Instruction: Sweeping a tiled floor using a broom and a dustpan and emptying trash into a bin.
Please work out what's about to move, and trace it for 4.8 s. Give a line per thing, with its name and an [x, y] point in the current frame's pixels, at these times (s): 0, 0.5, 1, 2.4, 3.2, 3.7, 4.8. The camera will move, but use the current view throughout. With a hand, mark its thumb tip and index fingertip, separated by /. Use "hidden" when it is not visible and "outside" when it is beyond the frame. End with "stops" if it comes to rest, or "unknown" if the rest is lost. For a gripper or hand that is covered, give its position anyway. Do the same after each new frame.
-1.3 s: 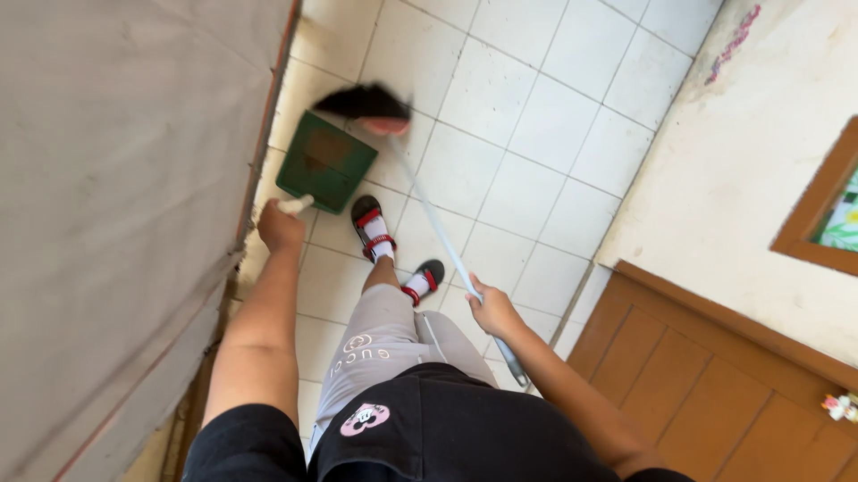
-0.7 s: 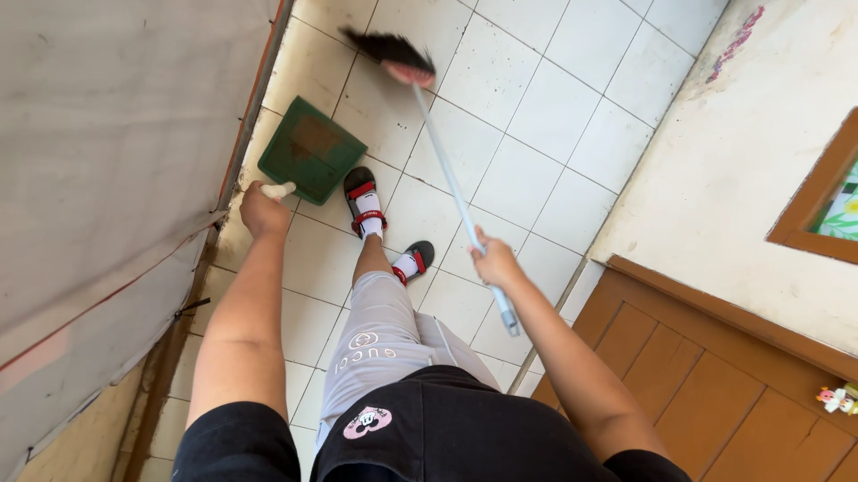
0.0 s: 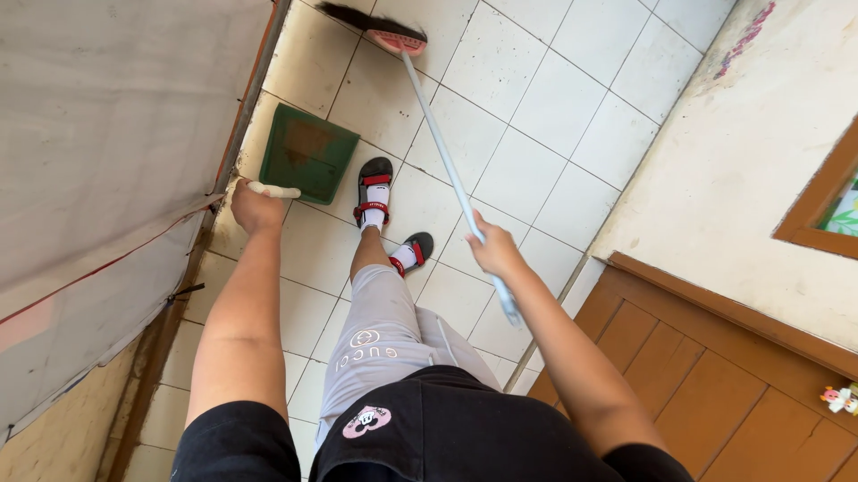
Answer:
black-bristled broom with pale handle: [432, 123] [407, 194] [580, 151] [756, 137] outside outside outside
green long-handled dustpan: [306, 158] [304, 162] [367, 156] outside outside outside hidden
left hand: [266, 196]/[251, 184] [266, 196]/[243, 183] [327, 148]/[299, 133] outside unknown
right hand: [468, 237]/[474, 213] [493, 298]/[492, 267] [582, 250]/[582, 232] outside outside outside outside

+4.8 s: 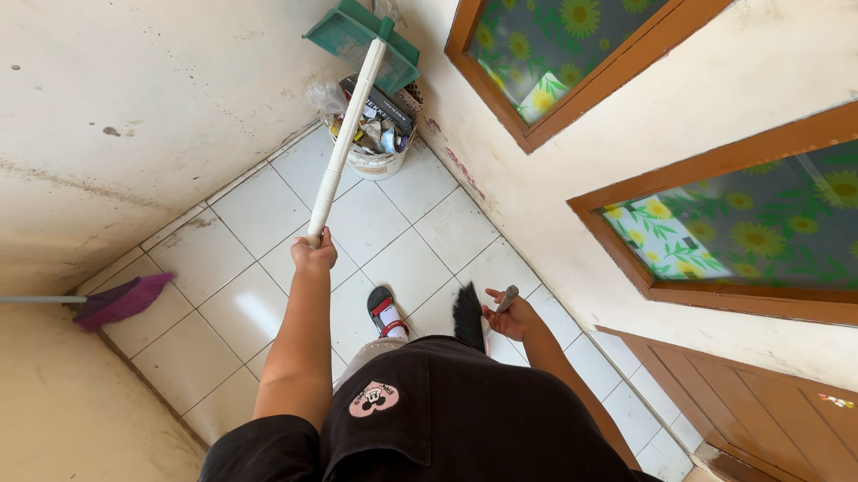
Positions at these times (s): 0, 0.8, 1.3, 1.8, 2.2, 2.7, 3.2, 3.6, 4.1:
black-bristled broom with pale handle: [485, 328] [484, 326] [485, 294] [479, 246] [440, 166] [354, 99] [253, 55] [226, 51] [235, 75]
green long-handled dustpan: [366, 47] [383, 54] [454, 136] [362, 228] [308, 173] [284, 140] [280, 121] [247, 84] [250, 104]
left hand: [302, 241]/[299, 235] [295, 229]/[313, 226] [277, 168]/[279, 167] [334, 187]/[322, 171] [304, 179]/[306, 162] [265, 135]/[268, 132] [265, 109]/[263, 112] [259, 101]/[263, 101] [253, 120]/[266, 110]
right hand: [495, 300]/[484, 291] [493, 301]/[483, 296] [545, 253]/[526, 275] [502, 219]/[506, 232] [458, 160]/[457, 154] [352, 81]/[356, 82] [246, 35]/[254, 34] [217, 35]/[228, 36] [224, 45]/[232, 40]

